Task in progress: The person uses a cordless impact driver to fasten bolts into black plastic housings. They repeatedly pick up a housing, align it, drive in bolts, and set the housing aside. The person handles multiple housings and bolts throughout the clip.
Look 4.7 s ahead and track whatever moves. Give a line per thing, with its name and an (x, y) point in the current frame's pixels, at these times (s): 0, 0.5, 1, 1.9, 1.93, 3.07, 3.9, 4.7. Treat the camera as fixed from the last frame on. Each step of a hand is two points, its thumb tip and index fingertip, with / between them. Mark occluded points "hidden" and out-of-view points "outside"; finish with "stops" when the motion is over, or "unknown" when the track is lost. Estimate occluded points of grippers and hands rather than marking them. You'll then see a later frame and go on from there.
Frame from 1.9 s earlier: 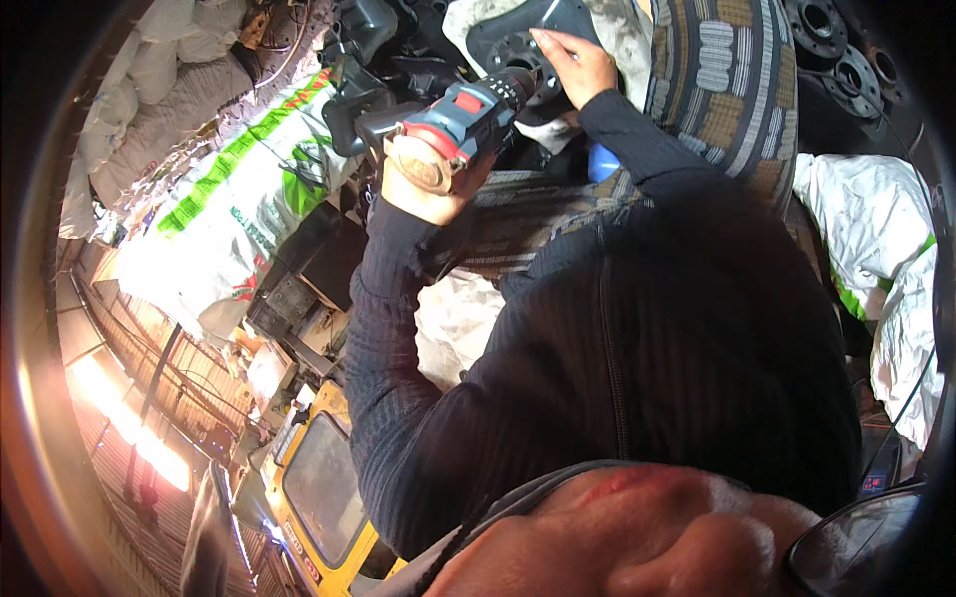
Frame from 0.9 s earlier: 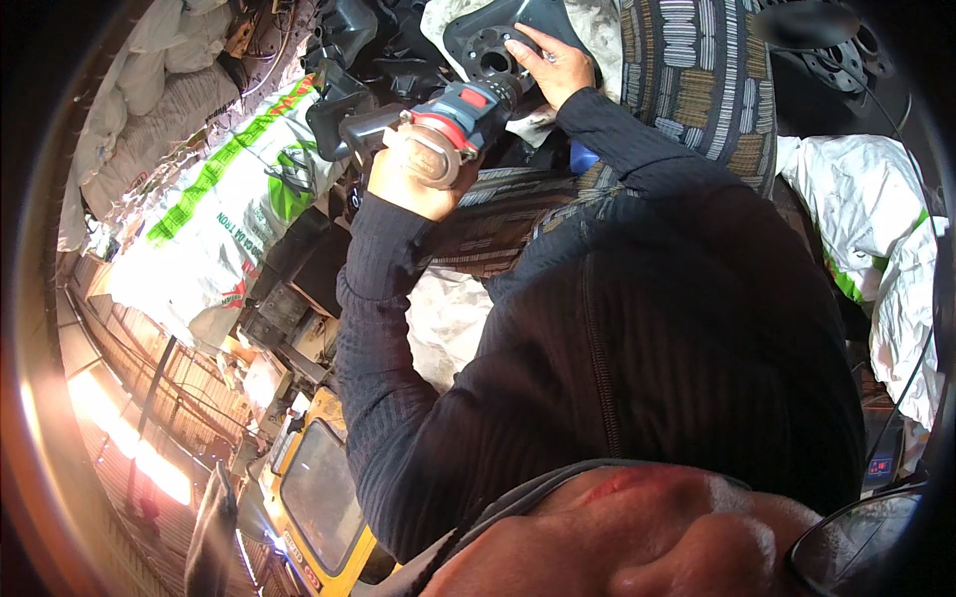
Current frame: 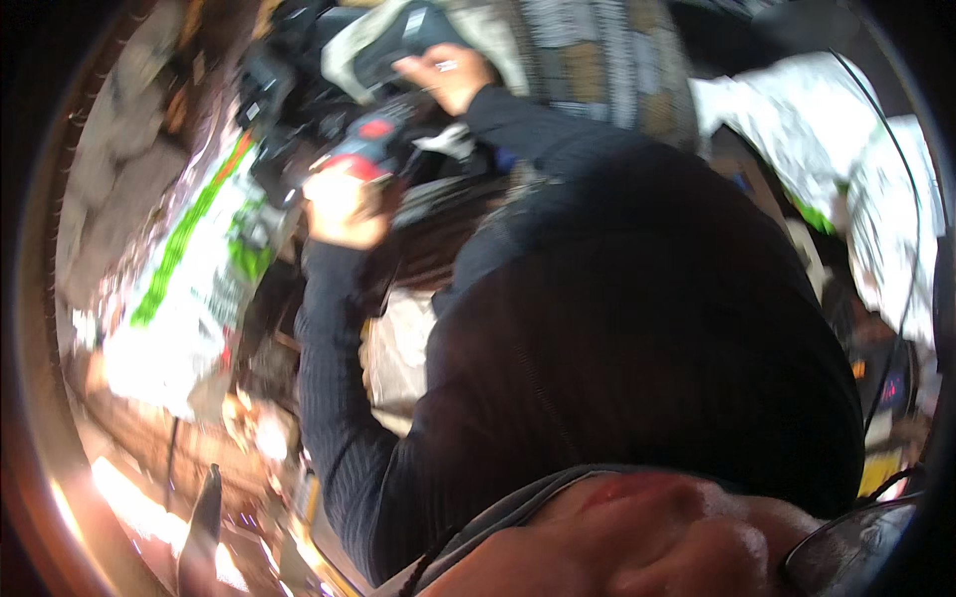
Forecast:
blue and red cordless driver: (370, 146) (335, 217) (346, 209) (347, 195) (351, 196) (414, 258) (456, 272) (456, 272)
black plastic housing with flange: (409, 45) (404, 79) (403, 84) (408, 87) (409, 86) (393, 59) outside (263, 80)
handful of silver bolts: hidden hidden hidden hidden hidden hidden (442, 85) (452, 103)
left hand: (383, 193)/(366, 159) (377, 231)/(348, 213) (385, 218)/(361, 202) (383, 221)/(359, 193) (383, 219)/(359, 190) (430, 272)/(408, 231) (284, 8)/(284, 12) (346, 1)/(320, 4)
right hand: (400, 72)/(423, 79) (405, 65)/(431, 64) (406, 67)/(434, 65) (409, 78)/(434, 81) (409, 77)/(434, 80) (371, 82)/(396, 87) (420, 44)/(397, 65) (430, 73)/(417, 84)

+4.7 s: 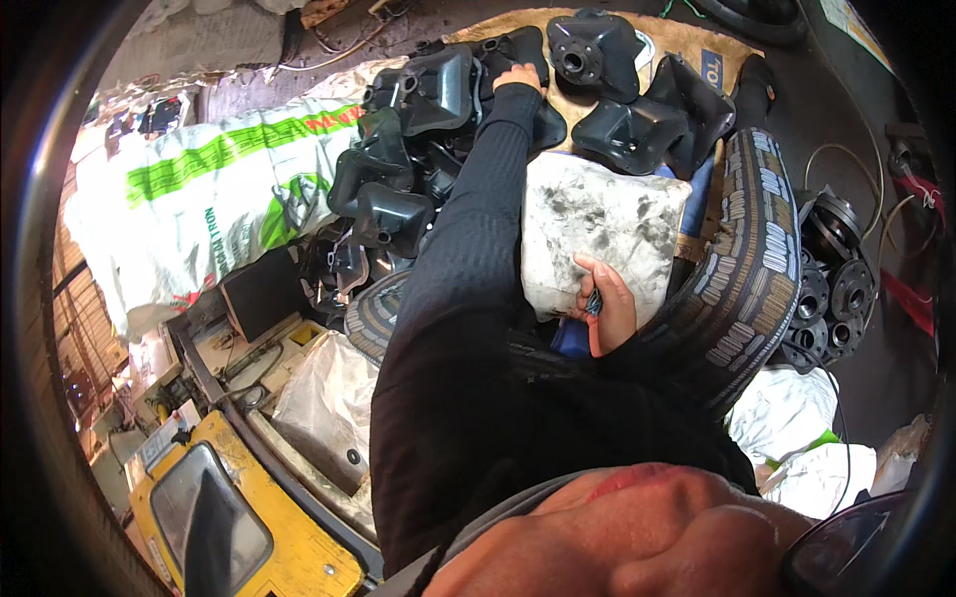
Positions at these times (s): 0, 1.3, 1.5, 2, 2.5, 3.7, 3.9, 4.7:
black plastic housing: (515, 72) (594, 235) (597, 231) (601, 245) stops
round black flange with holes: hidden (853, 284) (844, 283) (827, 287) (603, 278) (597, 267) (597, 267) (599, 257)
handful of silver bolts: (593, 301) hidden hidden hidden hidden (606, 333) (609, 336) hidden
left hand: (545, 91)/(525, 70) (560, 261)/(557, 238) (586, 242)/(584, 199) (602, 335)/(601, 290) outside (588, 340)/(599, 324) (595, 346)/(606, 331) (568, 254)/(570, 244)
right hand: (599, 267)/(577, 260) (862, 291)/(869, 289) (845, 260)/(858, 259) (834, 306)/(847, 293) (614, 286)/(616, 276) (605, 298)/(583, 296) (609, 297)/(586, 295) (624, 261)/(622, 256)

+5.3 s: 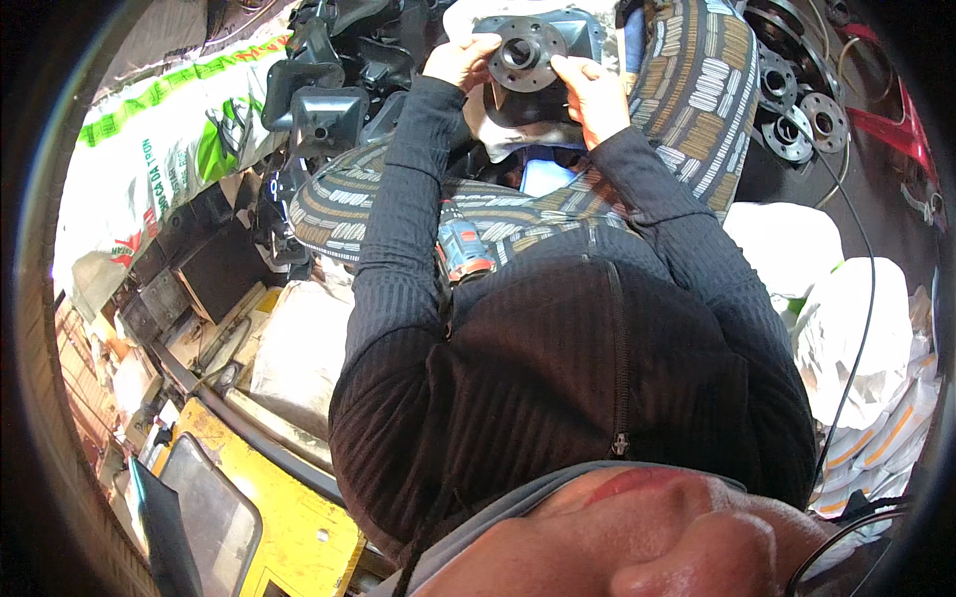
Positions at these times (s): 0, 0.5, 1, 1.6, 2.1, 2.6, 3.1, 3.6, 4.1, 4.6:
blue and red cordless driver: (463, 246) (463, 246) (463, 246) (457, 244) (387, 175) (401, 72) (400, 53) (400, 56) (418, 57) (407, 40)
round black flange with holes: (524, 54) (529, 61) (536, 63) (538, 66) (537, 68) (531, 71) (533, 72) (531, 71) (525, 71) (512, 67)
left hand: (494, 44)/(496, 39) (499, 45)/(502, 43) (508, 44)/(510, 44) (444, 283)/(427, 224) (414, 211)/(400, 190) (434, 112)/(419, 102) (436, 84)/(428, 79) (431, 87)/(424, 80) (429, 98)/(433, 61) (452, 70)/(440, 57)

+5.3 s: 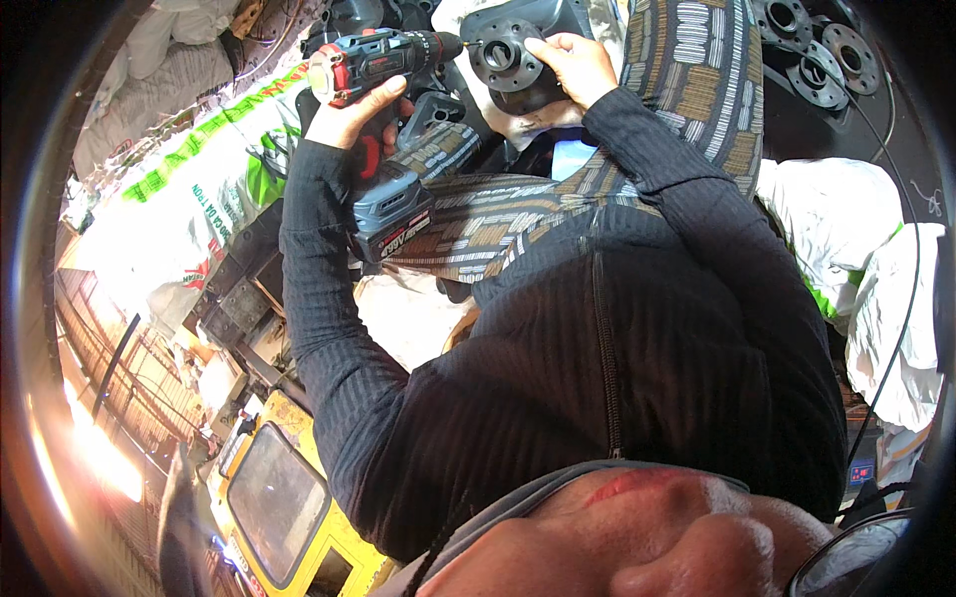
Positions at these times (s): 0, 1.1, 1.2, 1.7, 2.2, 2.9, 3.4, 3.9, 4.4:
blue and red cordless driver: (373, 63) (423, 70) (429, 75) (419, 88) (507, 235) stops
black plastic housing: (523, 51) (529, 54) (528, 53) (525, 50) (516, 43) (514, 41) (503, 53) stops
round black flange with holes: (503, 55) (524, 63) (525, 62) (521, 52) (510, 40) (518, 44) (503, 48) stops
left hand: (403, 86)/(400, 80) (427, 100)/(440, 68) (427, 103)/(438, 75) (440, 128)/(424, 77) (463, 257)/(458, 190) (547, 63)/(499, 8) (577, 131)/(578, 111) (551, 113)/(544, 94) (473, 63)/(466, 60)
right hand: (526, 47)/(536, 51) (544, 60)/(563, 66) (545, 58)/(564, 65) (540, 48)/(561, 49) (553, 11)/(551, 16) (548, 28)/(545, 11) (578, 77)/(552, 76) (558, 79)/(533, 77) (578, 54)/(566, 54)

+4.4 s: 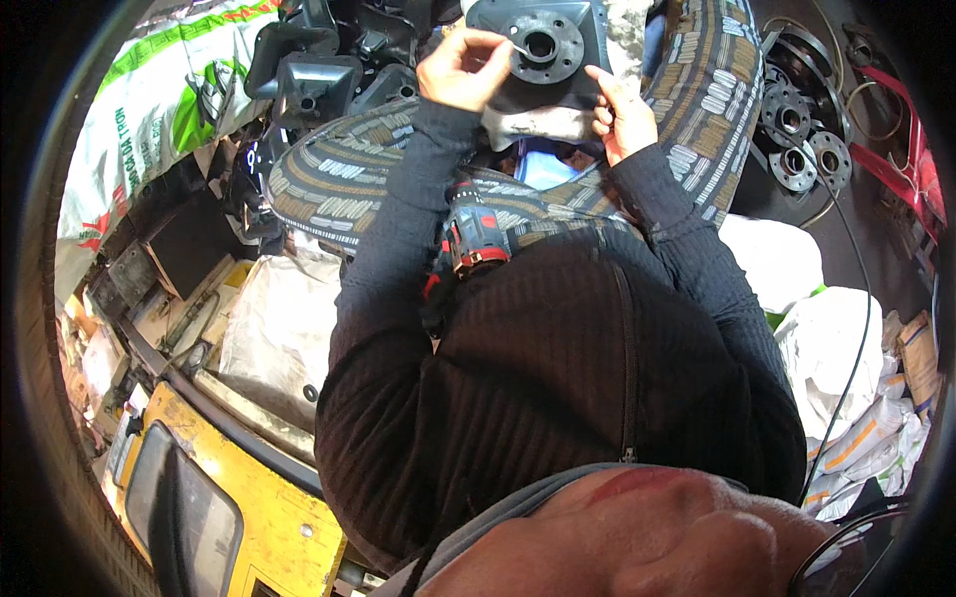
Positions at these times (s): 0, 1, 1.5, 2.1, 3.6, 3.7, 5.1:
small silver bolt: (518, 51) hidden hidden hidden (555, 84) (557, 90) (563, 57)
left hand: (516, 50)/(510, 43) (569, 77)/(548, 8) (568, 80)/(548, 3) (574, 87)/(576, 74) (543, 79)/(540, 70) (547, 88)/(544, 78) (470, 259)/(435, 194)
right hand: (605, 80)/(588, 73) (597, 49)/(590, 54) (596, 49)/(585, 51) (591, 63)/(566, 48) (583, 82)/(562, 79) (580, 88)/(561, 85) (563, 72)/(570, 49)

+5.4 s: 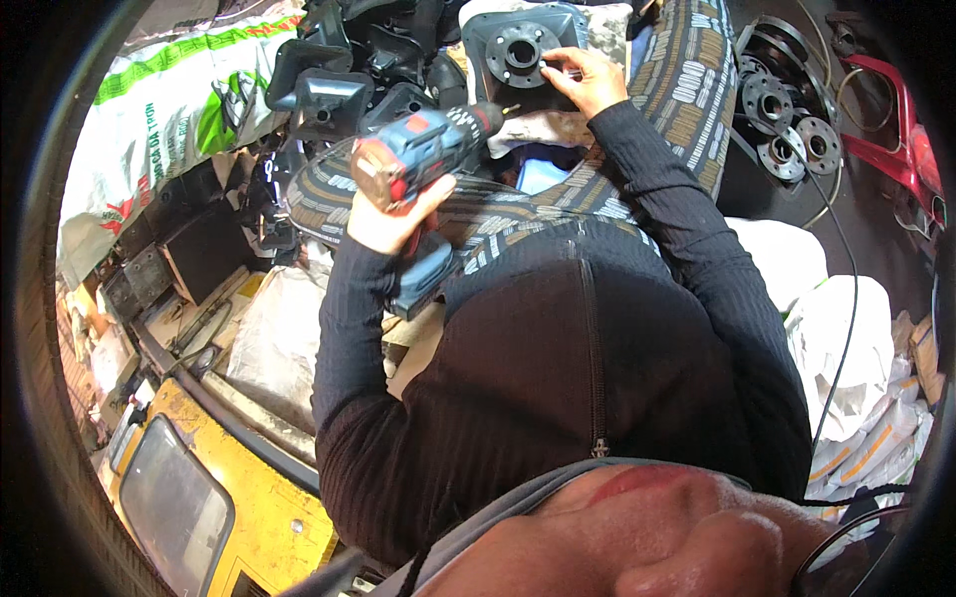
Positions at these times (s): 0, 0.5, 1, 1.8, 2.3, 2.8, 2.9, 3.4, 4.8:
blue and red cordless driver: (418, 152) (449, 90) (458, 77) (492, 75) (495, 88) (443, 49) (442, 48) (458, 51) (492, 26)
black plastic housing: (524, 57) (516, 53) (514, 53) (508, 54) (504, 62) (515, 60) stops
round black flange with holes: (523, 54) (514, 56) (512, 56) (506, 60) (504, 64) (514, 65) (512, 65) (512, 67) (508, 74)
left hand: (440, 191)/(424, 159) (475, 131)/(452, 106) (487, 114)/(468, 85) (487, 111)/(487, 76) (485, 116)/(490, 63) (469, 93)/(447, 53) (470, 88)/(448, 49) (461, 85)/(456, 51) (491, 56)/(484, 32)
right hand: (543, 74)/(546, 57) (537, 78)/(539, 67) (537, 79)/(538, 71) (527, 52)/(537, 63) (527, 56)/(538, 65) (530, 46)/(527, 31) (529, 46)/(526, 34) (528, 46)/(527, 37) (527, 62)/(542, 74)

